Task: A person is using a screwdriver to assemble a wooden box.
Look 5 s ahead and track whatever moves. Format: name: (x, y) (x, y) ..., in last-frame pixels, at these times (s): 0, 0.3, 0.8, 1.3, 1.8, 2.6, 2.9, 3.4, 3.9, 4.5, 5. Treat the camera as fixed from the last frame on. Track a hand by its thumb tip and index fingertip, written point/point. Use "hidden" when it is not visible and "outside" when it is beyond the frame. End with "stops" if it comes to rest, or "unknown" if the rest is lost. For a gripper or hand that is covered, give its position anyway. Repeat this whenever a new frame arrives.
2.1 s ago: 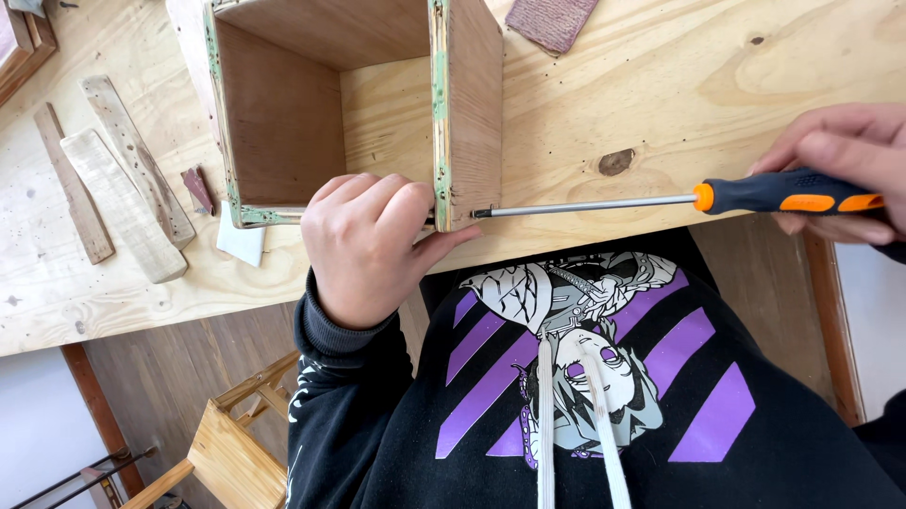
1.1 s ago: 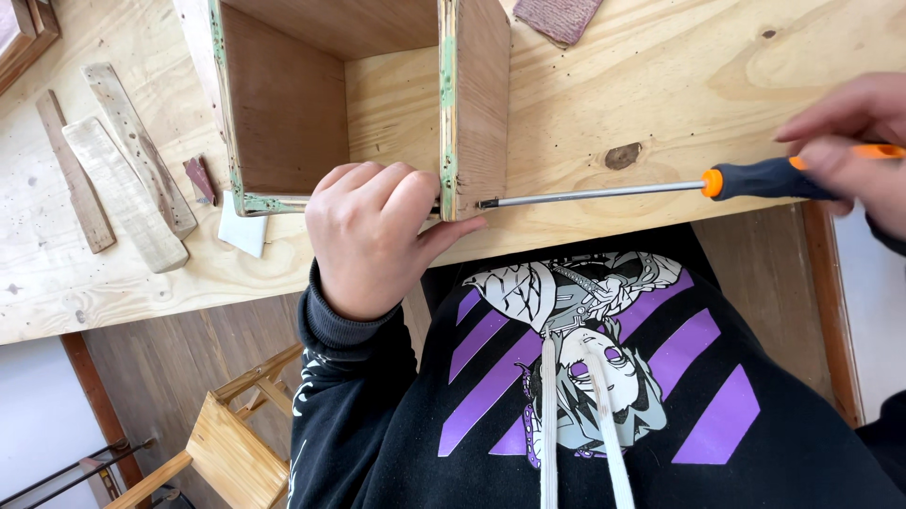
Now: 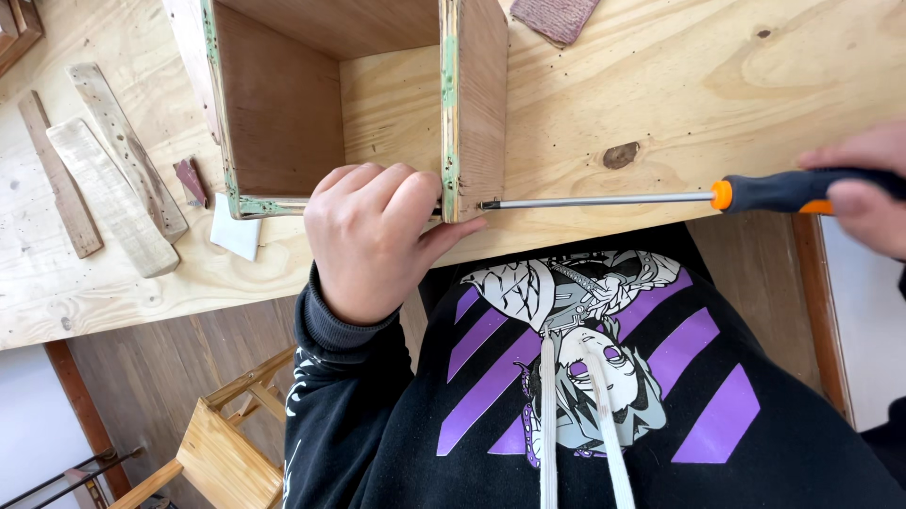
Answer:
black and orange screwdriver: (708, 197) (700, 182) (708, 224) (692, 203) (685, 232) (691, 236) (705, 194) (711, 184) (705, 228) (712, 182) (712, 201)
open wooden box: (355, 92) (357, 94) (355, 98) (355, 96) (353, 94) (353, 101) (348, 103) (351, 101) (352, 105) stops
right hand: (836, 176)/(803, 166) (842, 125)/(782, 147) (792, 276)/(802, 222) (789, 190)/(750, 217) (783, 242)/(747, 235) (782, 269)/(753, 227) (797, 180)/(757, 229) (808, 210)/(799, 151) (810, 267)/(782, 213) (885, 127)/(804, 154) (859, 175)/(787, 195)

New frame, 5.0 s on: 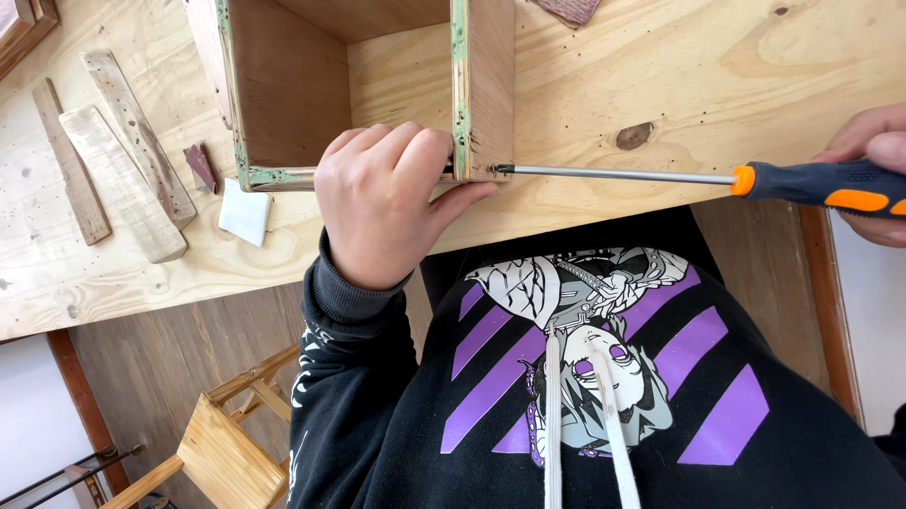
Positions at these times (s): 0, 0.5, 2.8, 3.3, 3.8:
black and orange screwdriver: (726, 180) (731, 188) hidden hidden (714, 217)
right hand: (879, 147)/(804, 172) (860, 179)/(827, 178) unknown

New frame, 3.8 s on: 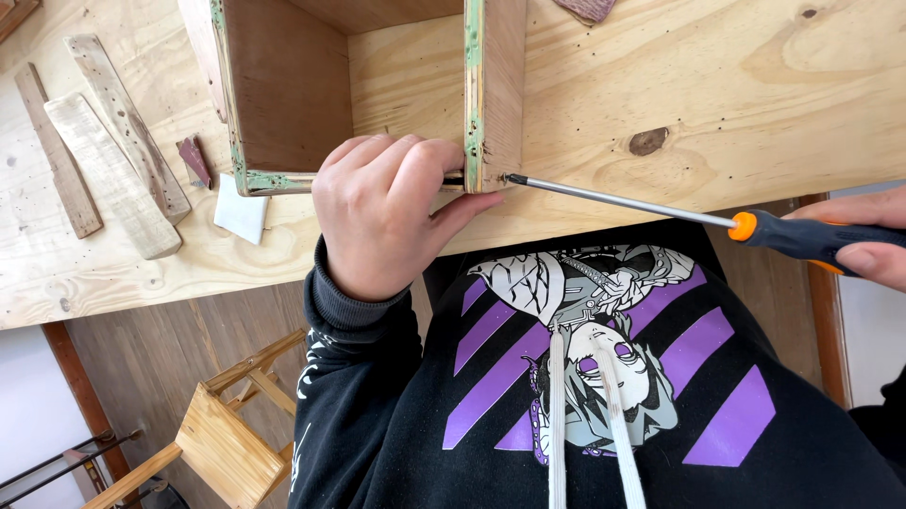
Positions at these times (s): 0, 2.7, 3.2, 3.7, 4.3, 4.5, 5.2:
black and orange screwdriver: (726, 223) hidden (732, 168) (713, 180) stops
open wooden box: (368, 75) (370, 76) (342, 93) (358, 91) (363, 89) (356, 90) (352, 76)
left hand: (508, 182)/(445, 171) (501, 188)/(433, 182) (485, 198)/(420, 192) (493, 194)/(425, 184) (495, 197)/(425, 184) (493, 196)/(424, 181) (493, 190)/(419, 180)

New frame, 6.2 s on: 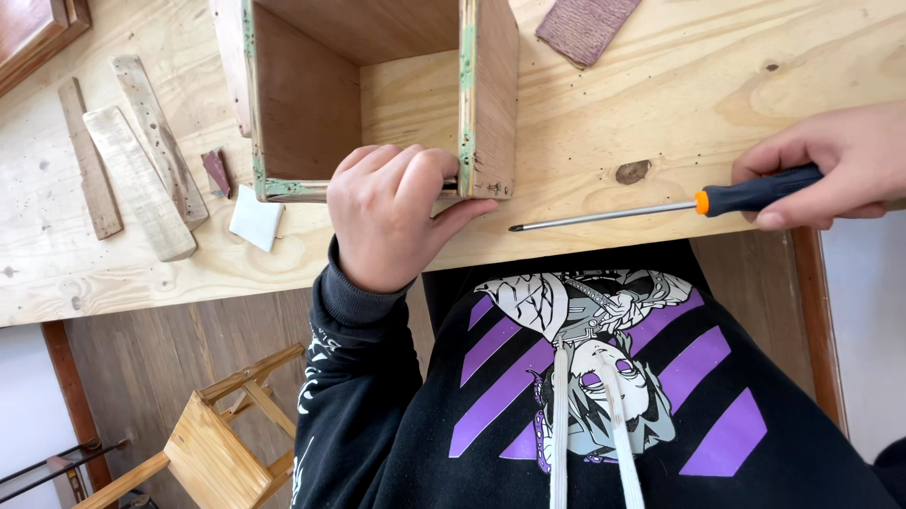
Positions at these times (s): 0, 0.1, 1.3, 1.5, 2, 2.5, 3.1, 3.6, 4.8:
black and orange screwdriver: (691, 205) (689, 210) (695, 221) (706, 215) (706, 218) (713, 226) (723, 221) (721, 196) (696, 192)
open wooden box: (379, 85) (379, 86) (373, 93) (373, 90) (353, 134) (353, 134) (353, 134) (353, 134) (319, 130)
left hand: (503, 194)/(438, 180) (503, 194)/(438, 181) (501, 196)/(440, 180) (501, 195)/(441, 180) (509, 300)/(460, 278) (568, 206)/(598, 189) (571, 202)/(601, 194) (544, 196)/(576, 180) (442, 227)/(360, 207)
right hand: (766, 220)/(772, 227) (764, 228)/(770, 231) (758, 234)/(741, 227) (766, 245)/(754, 240) (788, 254)/(757, 210) (798, 264)/(768, 215) (810, 253)/(775, 202) (836, 161)/(775, 175) (799, 155)/(733, 187)

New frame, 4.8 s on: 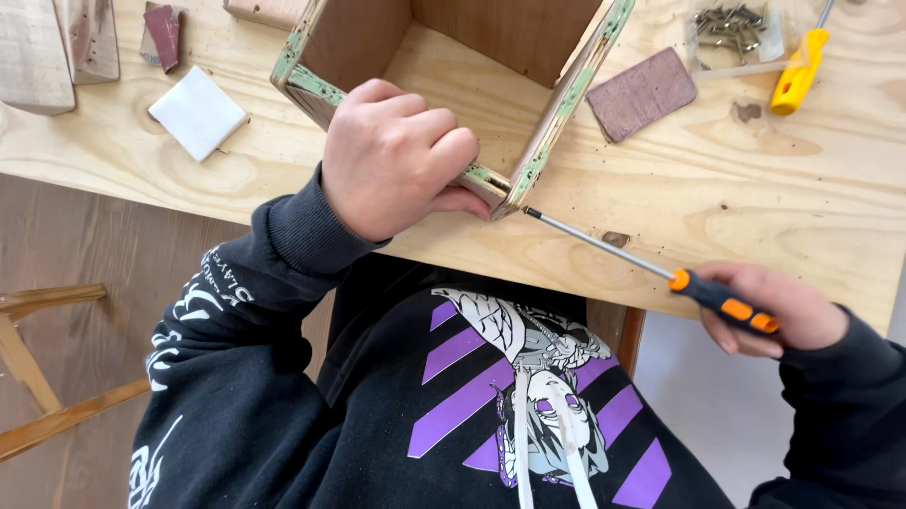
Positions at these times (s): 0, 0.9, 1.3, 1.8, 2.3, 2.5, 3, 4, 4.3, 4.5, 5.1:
black and orange screwdriver: (668, 276) (675, 267) (672, 288) (661, 271) (659, 279) (661, 286) (647, 309) (649, 311) (666, 285) (664, 280) (653, 275)
open wooden box: (450, 68) (454, 76) (462, 68) (461, 69) (458, 75) (455, 70) (452, 67) (466, 57) (465, 60) (465, 57) (465, 52)
left hand: (511, 221)/(432, 164) (514, 223)/(435, 163) (513, 217)/(439, 161) (511, 217)/(440, 159) (510, 219)/(439, 160) (508, 219)/(440, 159) stops
right hand: (756, 277)/(692, 282) (711, 291)/(736, 278) (769, 288)/(686, 305) (761, 261)/(702, 282) (691, 301)/(708, 279) (723, 305)/(690, 302) (704, 343)/(653, 332) (701, 363)/(683, 321) (738, 305)/(700, 287) (723, 293)/(693, 283) (697, 288)/(668, 297)

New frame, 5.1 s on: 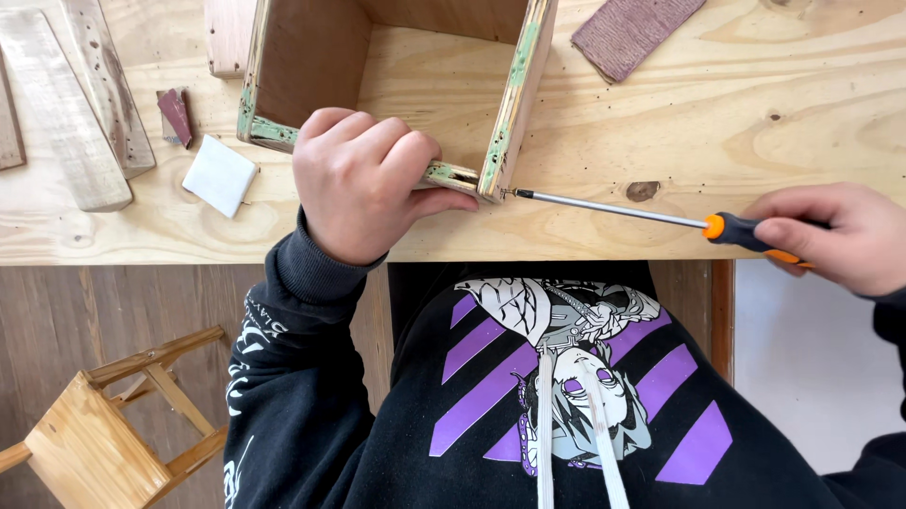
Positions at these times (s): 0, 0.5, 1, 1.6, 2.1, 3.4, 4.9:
black and orange screwdriver: (701, 225) (703, 225) (718, 213) (724, 207) (712, 199) (726, 168) (735, 216)
left hand: (492, 205)/(405, 173) (486, 208)/(405, 177) (487, 205)/(403, 181) (493, 203)/(410, 176) (494, 190)/(407, 167) (491, 192)/(406, 162) (571, 179)/(612, 192)
right hand: (755, 230)/(724, 245) (812, 173)/(721, 210) (835, 179)/(799, 169) (818, 167)/(794, 156) (768, 202)/(808, 209) (733, 190)/(842, 189) (842, 271)/(839, 212)

